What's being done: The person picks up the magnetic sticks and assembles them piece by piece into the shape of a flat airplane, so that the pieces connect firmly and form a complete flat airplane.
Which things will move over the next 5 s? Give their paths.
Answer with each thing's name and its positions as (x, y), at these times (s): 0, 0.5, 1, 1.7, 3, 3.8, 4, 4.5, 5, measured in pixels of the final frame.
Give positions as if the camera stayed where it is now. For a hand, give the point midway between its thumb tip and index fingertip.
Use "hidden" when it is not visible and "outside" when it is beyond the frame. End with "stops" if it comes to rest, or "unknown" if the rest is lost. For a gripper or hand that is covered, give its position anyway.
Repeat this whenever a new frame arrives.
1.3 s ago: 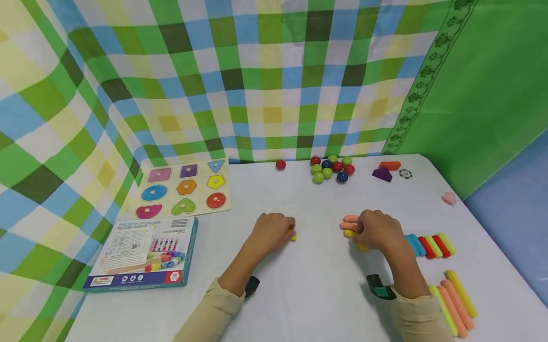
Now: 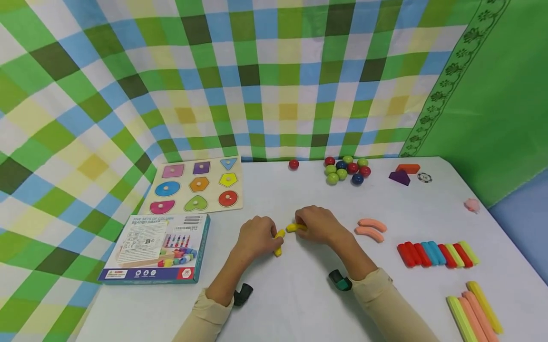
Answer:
yellow curved magnetic stick: (279, 245) (281, 254) (279, 260) (278, 258) (277, 261) (277, 262) (277, 262) (274, 269) (272, 268)
yellow curved magnetic stick: (295, 228) (288, 232) (279, 232) (278, 231) (278, 234) (278, 234) (278, 234) (274, 237) (272, 237)
short red magnetic stick: (405, 255) (405, 255) (405, 255) (404, 250) (296, 232) (302, 232) (299, 232) (289, 235) (286, 234)
right hand: (302, 231) (293, 233) (320, 206) (408, 260) (300, 235) (303, 233) (300, 234) (298, 234) (361, 182)

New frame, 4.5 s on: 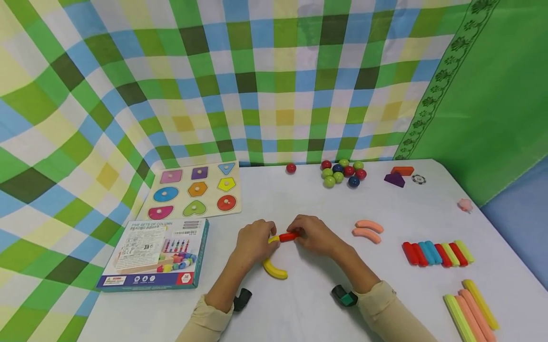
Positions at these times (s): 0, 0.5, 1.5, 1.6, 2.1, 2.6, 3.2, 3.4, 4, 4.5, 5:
yellow curved magnetic stick: (273, 271) (271, 270) (267, 270) (267, 270) (268, 271) (266, 273) (263, 272) (262, 271) (261, 272) (260, 271) (257, 278)
dark blue magnetic ball: (354, 181) (353, 182) (318, 216) (309, 228) (301, 236) stops
right hand: (296, 237) (357, 184) (320, 219) (312, 231) (303, 241) (303, 243) (304, 242) (310, 240) (367, 210) (419, 249) (407, 257)

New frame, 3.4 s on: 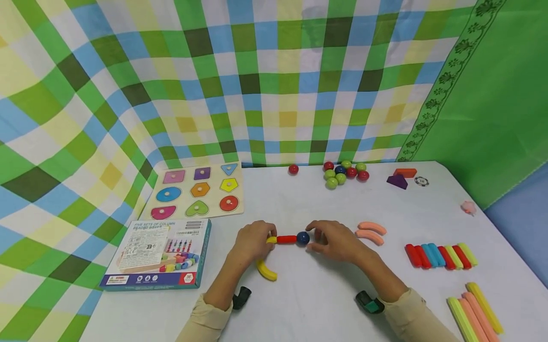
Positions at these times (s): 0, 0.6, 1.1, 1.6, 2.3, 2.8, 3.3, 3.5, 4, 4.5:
short red magnetic stick: (414, 256) (413, 255) (413, 255) (405, 251) (319, 243) (315, 245) stops
left hand: (279, 244) (282, 244) (286, 244) (290, 245) (289, 247) (295, 248) stops
right hand: (312, 241) (370, 212) (422, 252) (410, 259) (323, 247) (317, 249) (340, 209) (348, 191) (348, 178) (348, 179)

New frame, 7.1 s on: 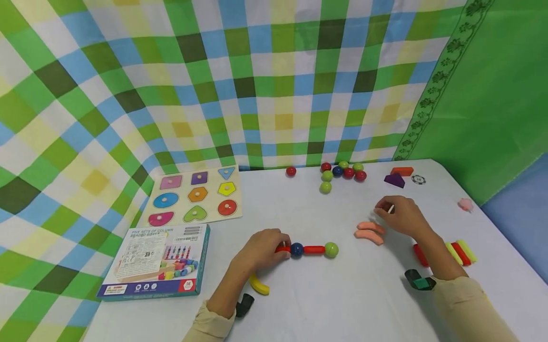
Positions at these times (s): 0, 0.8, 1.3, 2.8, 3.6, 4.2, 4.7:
short red magnetic stick: (420, 256) (409, 246) (309, 224) (297, 235) stops
light green magnetic ball: (325, 187) (325, 187) (325, 187) (324, 189) (305, 205) (294, 221) (293, 222)
right hand: (381, 213) (411, 250) (313, 223) (326, 191) (310, 207) (300, 221) (300, 220)

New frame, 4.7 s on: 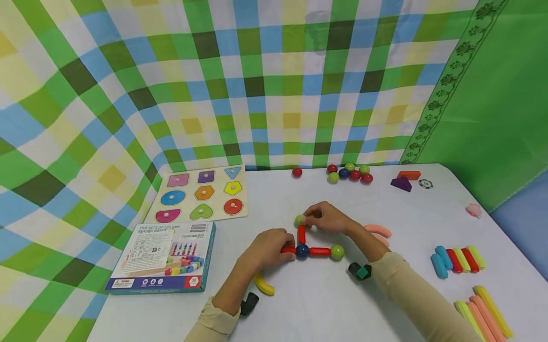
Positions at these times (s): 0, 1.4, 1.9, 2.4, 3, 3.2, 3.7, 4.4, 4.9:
salmon pink curved magnetic stick: (378, 229) (373, 228) (351, 216) (319, 212) stops
left hand: (298, 255) (305, 220) (309, 220) stops
right hand: (306, 220) (383, 232) (359, 219) (325, 214) (321, 213) (326, 214) (381, 226) (464, 299) (457, 313)

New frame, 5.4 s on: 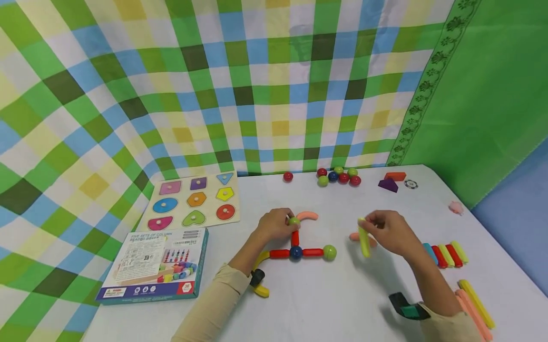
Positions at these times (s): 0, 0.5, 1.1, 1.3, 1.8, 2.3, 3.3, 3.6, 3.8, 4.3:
long lime green magnetic stick: (364, 237) (327, 229) (326, 232) (326, 234) stops
red magnetic ball: (355, 181) (355, 181) (355, 181) (355, 181) (355, 181) (355, 181) (355, 181) (355, 181) (346, 185) (321, 213)
left hand: (300, 226) (300, 225) (301, 224) (302, 224) (306, 221) (301, 220) (304, 219) stops
right hand: (365, 226) (330, 215) (330, 220) (330, 223) (329, 229) (329, 230) (361, 182) (359, 184) (350, 188) (325, 216)

